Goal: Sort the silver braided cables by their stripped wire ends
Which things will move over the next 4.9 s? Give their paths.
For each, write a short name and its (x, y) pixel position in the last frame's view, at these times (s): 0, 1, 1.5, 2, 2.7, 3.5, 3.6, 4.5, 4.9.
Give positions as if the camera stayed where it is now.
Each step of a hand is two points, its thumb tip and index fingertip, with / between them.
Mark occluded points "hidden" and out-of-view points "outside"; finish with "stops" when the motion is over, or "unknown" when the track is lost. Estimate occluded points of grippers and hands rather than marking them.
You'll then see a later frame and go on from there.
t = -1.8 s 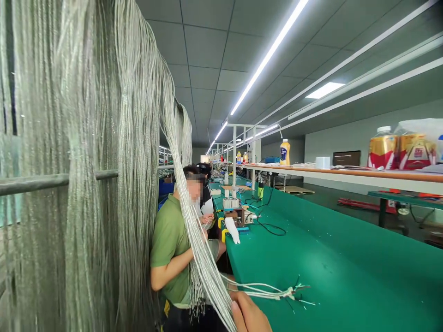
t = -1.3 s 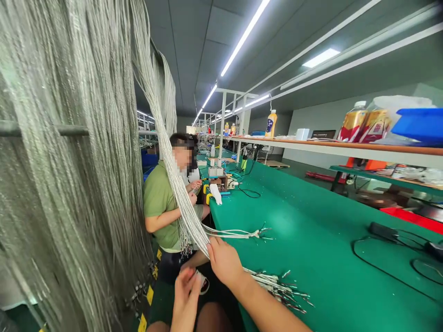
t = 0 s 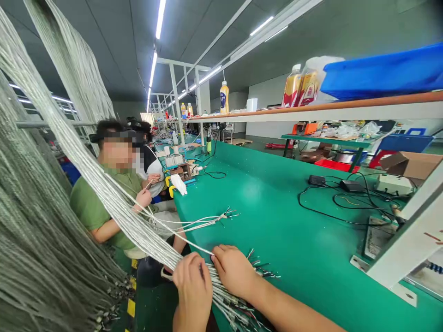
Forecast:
large bundle of silver braided cables: (142, 235) (154, 232) stops
single silver braided cable: (176, 235) hidden hidden (172, 258) (178, 258) (181, 255) (180, 258) stops
left hand: (204, 262)/(200, 260) (192, 193)/(196, 190) unknown

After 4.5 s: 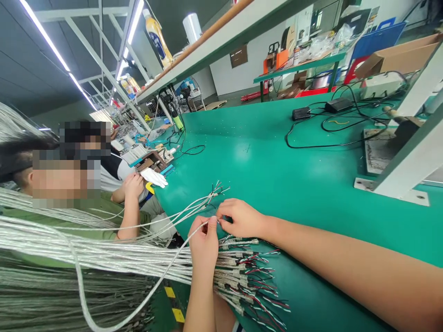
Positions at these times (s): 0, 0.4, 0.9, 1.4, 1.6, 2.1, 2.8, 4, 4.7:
single silver braided cable: (163, 277) (161, 277) (160, 280) (162, 279) (173, 246) (165, 274) stops
left hand: (214, 215)/(211, 225) (214, 214)/(209, 230) (214, 217)/(210, 228) (222, 218)/(219, 231) (235, 225)/(231, 237) (220, 218)/(217, 217) (218, 218)/(218, 223) (219, 217)/(221, 227) (215, 214)/(214, 217)
right hand: (221, 219)/(219, 223) (221, 218)/(221, 223) (228, 214)/(220, 207) (227, 205)/(226, 204) (225, 188)/(226, 190) (220, 214)/(217, 213) (218, 216)/(218, 213) (222, 216)/(221, 215) (226, 188)/(228, 188)

